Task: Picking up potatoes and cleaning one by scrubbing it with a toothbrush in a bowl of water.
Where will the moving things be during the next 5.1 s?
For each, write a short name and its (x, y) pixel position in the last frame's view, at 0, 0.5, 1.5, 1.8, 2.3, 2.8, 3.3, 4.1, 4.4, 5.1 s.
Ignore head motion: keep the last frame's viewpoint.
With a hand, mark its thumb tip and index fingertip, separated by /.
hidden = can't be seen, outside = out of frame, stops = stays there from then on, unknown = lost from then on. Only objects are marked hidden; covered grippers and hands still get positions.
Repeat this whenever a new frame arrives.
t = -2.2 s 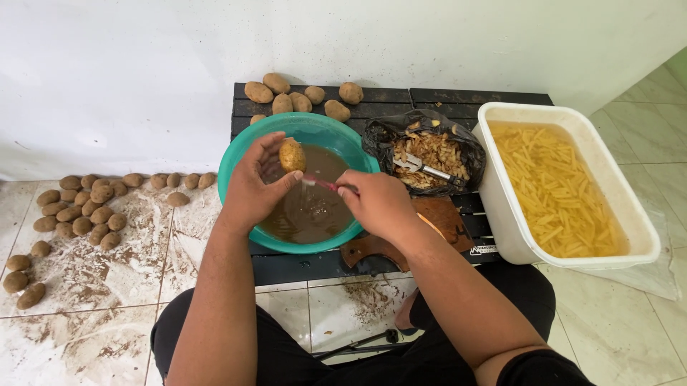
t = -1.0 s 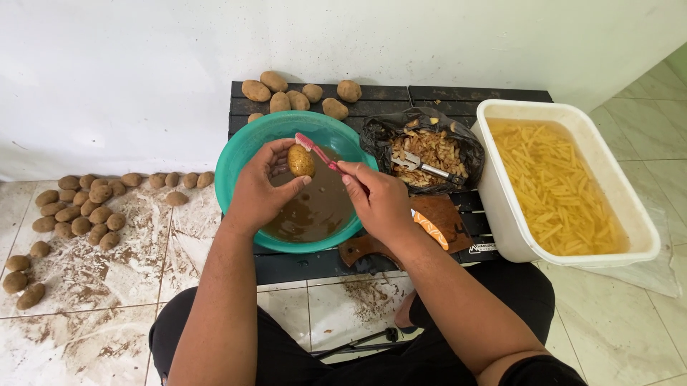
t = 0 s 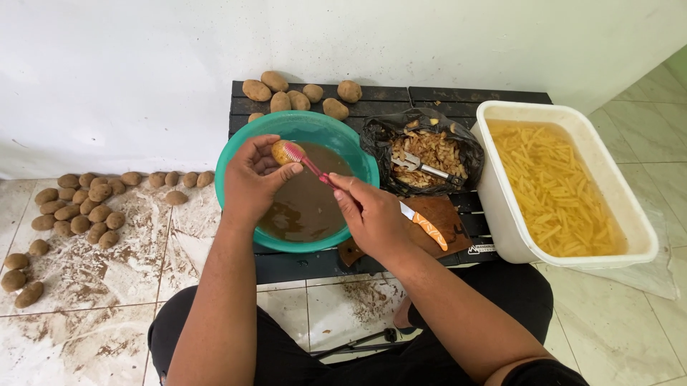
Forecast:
wet yellow-brown potato: (283, 153) (287, 155) (288, 155) (285, 151) (279, 148) (283, 146) (288, 144) (292, 146) stops
pink toothbrush: (323, 177) (325, 174) (336, 163) (335, 181) (332, 167) (327, 159) (325, 165) (325, 168) (328, 171) (333, 162)
left hand: (300, 165)/(276, 136) (306, 170)/(278, 139) (306, 173)/(274, 141) (301, 167)/(275, 132) (291, 166)/(264, 127) (289, 163)/(273, 130) (283, 148)/(291, 138) (289, 151)/(294, 142) (295, 153)/(291, 140) (300, 155)/(290, 135)
right hand: (338, 187)/(329, 171) (340, 185)/(332, 170) (350, 175)/(345, 161) (343, 188)/(342, 183) (353, 181)/(340, 169) (344, 172)/(331, 154) (343, 179)/(331, 158) (341, 181)/(330, 160) (342, 183)/(333, 163) (348, 176)/(337, 157)

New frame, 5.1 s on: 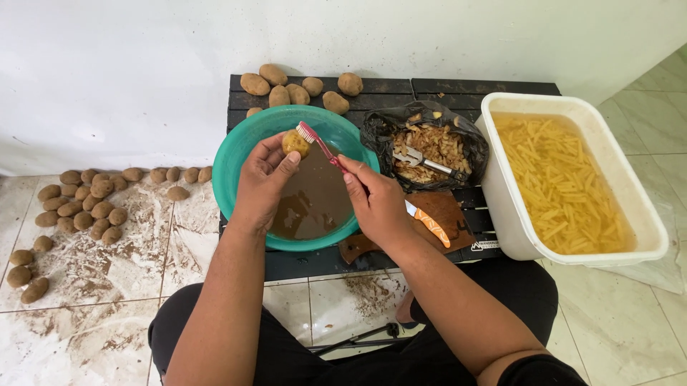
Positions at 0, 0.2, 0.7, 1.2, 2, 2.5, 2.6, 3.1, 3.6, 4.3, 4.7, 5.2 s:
wet yellow-brown potato: (295, 144) (294, 144) (296, 145) (296, 145) (303, 151) (301, 157) (298, 156) stops
pink toothbrush: (332, 159) (330, 163) (330, 167) (332, 163) (343, 163) (337, 188) (330, 202) (333, 164) (335, 168) (331, 167) stops
left hand: (298, 152)/(289, 132) (299, 152)/(288, 132) (305, 154)/(290, 132) (301, 157)/(288, 127) (310, 171)/(293, 127) (311, 178)/(296, 137) stops
right hand: (347, 174)/(337, 153) (346, 176)/(334, 155) (346, 178)/(335, 159) (348, 174)/(337, 153) (362, 170)/(347, 156) (347, 188)/(345, 184) (341, 198)/(339, 196) (349, 177)/(339, 171) (349, 178)/(341, 170) (346, 179)/(339, 171) stops

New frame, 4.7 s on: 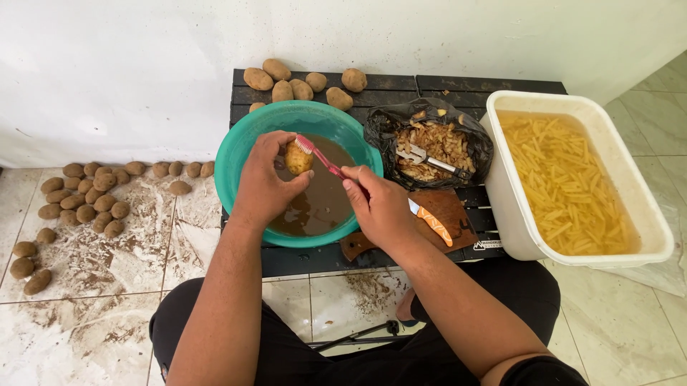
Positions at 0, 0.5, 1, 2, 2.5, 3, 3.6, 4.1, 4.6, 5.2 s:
pink toothbrush: (333, 168) (331, 166) (332, 167) (331, 165) (335, 164) (323, 161) (326, 172) (326, 171) (322, 199) (332, 163)
left hand: (309, 174)/(292, 135) (308, 174)/(289, 134) (304, 167)/(290, 137) (306, 167)/(287, 132) (309, 173)/(275, 119) (310, 174)/(280, 119) (310, 177)/(294, 137) (307, 179)/(291, 133) (299, 170)/(274, 132) (305, 167)/(286, 130)
right hand: (347, 179)/(341, 170) (346, 175)/(340, 167) (346, 177)/(342, 169) (344, 176)/(338, 167) (345, 175)/(341, 166) (334, 173)/(330, 164) (340, 180)/(335, 172) (340, 178)/(336, 173) (337, 192)/(336, 194) (353, 171)/(336, 157)

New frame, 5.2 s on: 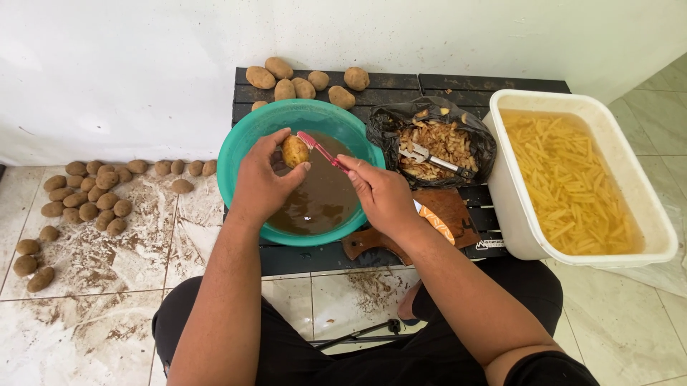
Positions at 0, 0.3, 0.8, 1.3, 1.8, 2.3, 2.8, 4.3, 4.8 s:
pink toothbrush: (334, 161) (332, 165) (333, 168) (330, 169) (326, 169) (326, 167) (328, 167) (321, 195) (331, 157)
right hand: (355, 169)/(338, 154) (353, 174)/(337, 157) (353, 179)/(337, 157) (349, 182)/(332, 162) (348, 184)/(331, 165) (348, 179)/(329, 159) (350, 181)/(332, 161) (336, 195)/(330, 192) (347, 166)/(334, 152)

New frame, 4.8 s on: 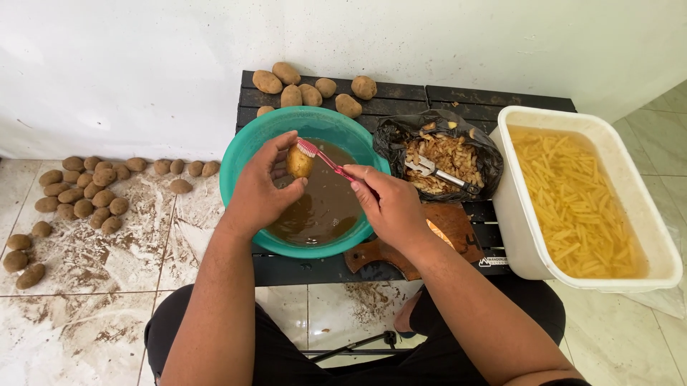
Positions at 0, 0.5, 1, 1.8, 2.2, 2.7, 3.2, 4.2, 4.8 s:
wet yellow-brown potato: (299, 161) (304, 168) (298, 174) (318, 173) (306, 168) (303, 160) stops
pink toothbrush: (338, 169) (348, 175) (350, 199) (358, 180) (365, 186) (365, 159) (348, 170) stops
left hand: (302, 180)/(293, 131) (318, 180)/(301, 148) (312, 188)/(299, 159) (335, 175)/(326, 157) (325, 181)/(300, 150) (319, 175)/(297, 140) (311, 167)/(305, 141) (315, 168)/(301, 143) (318, 168)/(301, 137)
right hand: (354, 180)/(341, 165) (364, 190)/(354, 173) (364, 204)/(357, 206) (379, 193)/(360, 175) (375, 196)/(373, 196) (382, 179)/(367, 160) (368, 193)/(354, 172) (362, 193)/(347, 169) (365, 186)/(350, 165)

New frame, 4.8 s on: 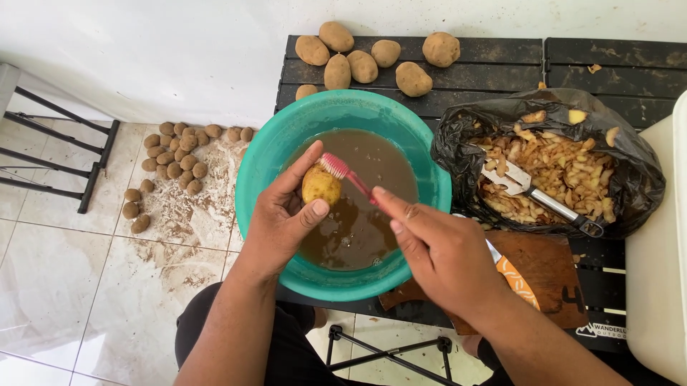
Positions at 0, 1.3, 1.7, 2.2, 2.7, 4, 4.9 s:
pink toothbrush: (370, 196) (362, 207) (370, 197) (367, 197) (369, 196) (372, 195) (358, 211)
left hand: (327, 202)/(320, 147) (312, 188)/(315, 141) (315, 188)/(317, 142) (314, 187)/(314, 141) (315, 188)/(314, 140) (334, 202)/(322, 148) (335, 202)/(322, 148)

